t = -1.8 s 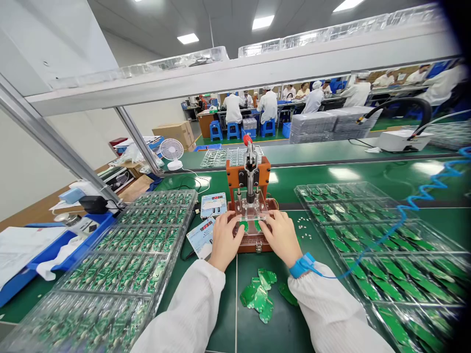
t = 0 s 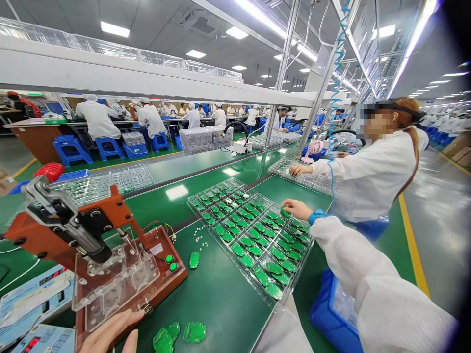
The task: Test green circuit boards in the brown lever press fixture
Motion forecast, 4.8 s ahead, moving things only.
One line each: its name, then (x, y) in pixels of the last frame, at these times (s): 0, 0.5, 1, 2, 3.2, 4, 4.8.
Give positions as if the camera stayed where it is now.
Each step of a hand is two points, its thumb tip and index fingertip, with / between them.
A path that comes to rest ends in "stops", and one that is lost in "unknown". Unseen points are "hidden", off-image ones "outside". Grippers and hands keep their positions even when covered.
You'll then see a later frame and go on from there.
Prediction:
green oval circuit board: hidden hidden hidden outside (91, 321) (110, 305) (87, 317)
green oval circuit board: hidden hidden hidden (165, 347) (160, 342) (147, 293) (132, 283)
right hand: (281, 208)/(281, 208) (273, 204)/(276, 204) (246, 262)/(249, 270) outside/(153, 344) (169, 325)/(163, 322) (156, 281)/(153, 276) (144, 268)/(139, 264)

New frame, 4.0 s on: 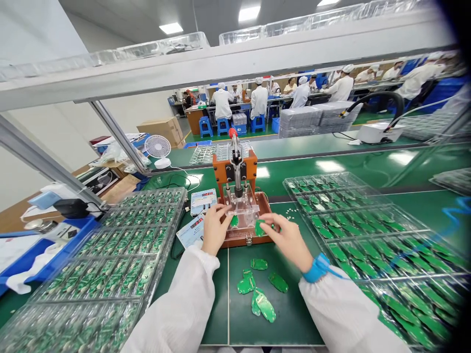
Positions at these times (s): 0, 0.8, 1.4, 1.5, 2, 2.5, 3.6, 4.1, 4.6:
red-handled press lever: (233, 133) (233, 133) (233, 133) (233, 133) (233, 133) (233, 133) (232, 134) (231, 149) (237, 185)
green oval circuit board: (260, 227) (249, 217) (247, 218) (247, 218) (248, 218) (246, 218) (240, 216) stops
left hand: (229, 213)/(230, 208) (223, 219)/(223, 211) (225, 220)/(225, 211) (225, 220)/(225, 212) (232, 228)/(233, 231) (256, 251)/(260, 251) (257, 240)/(254, 220) (269, 265)/(272, 254) (269, 261)/(271, 257)
right hand: (262, 225)/(259, 221) (251, 212)/(248, 208) (249, 213)/(247, 208) (250, 213)/(248, 207) (249, 214)/(250, 208) (249, 211)/(254, 207) (227, 109)/(225, 133) (234, 143)/(220, 126) (243, 195)/(228, 183)

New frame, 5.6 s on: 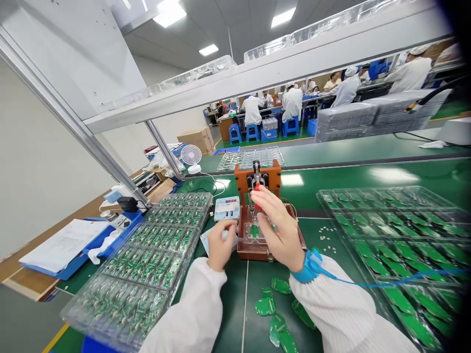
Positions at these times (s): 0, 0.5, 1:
left hand: (232, 226)/(237, 226) (229, 244)/(231, 212) (229, 243)/(229, 210)

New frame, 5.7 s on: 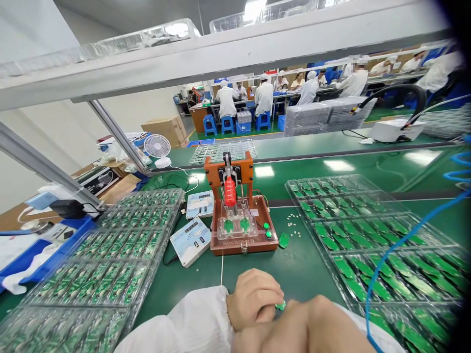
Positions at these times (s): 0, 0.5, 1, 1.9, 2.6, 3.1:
red-handled press lever: (230, 191) (230, 191) (230, 191) (230, 181) (224, 132) (224, 132)
left hand: (271, 308)/(283, 306) (271, 298)/(286, 302) unknown

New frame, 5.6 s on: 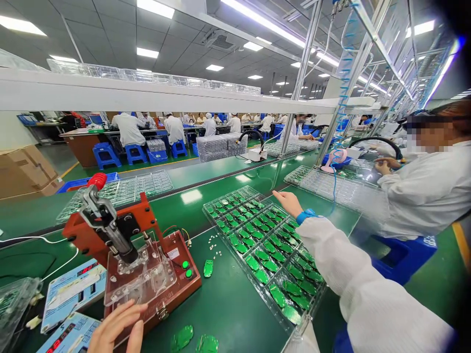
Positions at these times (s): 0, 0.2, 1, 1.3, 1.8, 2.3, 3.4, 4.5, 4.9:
green oval circuit board: outside outside outside outside outside (133, 302) (136, 302) (135, 302) (132, 304)
green oval circuit board: outside outside outside outside outside outside (157, 286) stops
right hand: (269, 194)/(277, 204) (253, 223)/(272, 236) (229, 352)/outside outside outside outside (159, 293)/(157, 283) stops

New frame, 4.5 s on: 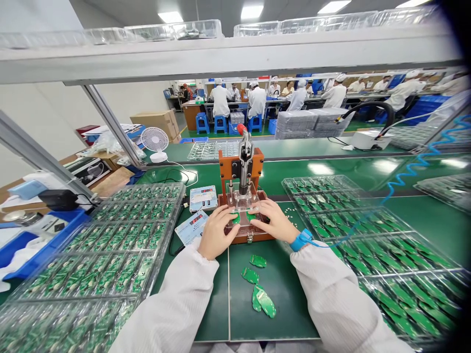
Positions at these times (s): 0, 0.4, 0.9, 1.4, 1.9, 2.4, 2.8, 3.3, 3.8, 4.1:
red-handled press lever: (241, 129) (241, 129) (241, 129) (240, 128) (251, 157) (246, 175) (249, 182) stops
left hand: (237, 223)/(238, 218) (236, 222)/(238, 217) (250, 240)/(255, 238) (261, 257)/(267, 252) (263, 258)/(267, 252) (263, 255)/(265, 251) (263, 251)/(264, 250) (262, 250)/(264, 251) (268, 254)/(265, 256) (234, 235)/(230, 234)
right hand: (251, 221)/(248, 215) (251, 221)/(248, 215) (265, 206)/(260, 204) (240, 106)/(238, 120) (251, 159)/(243, 126) (247, 197)/(238, 182) (253, 196)/(245, 183) (256, 193)/(249, 183) stops

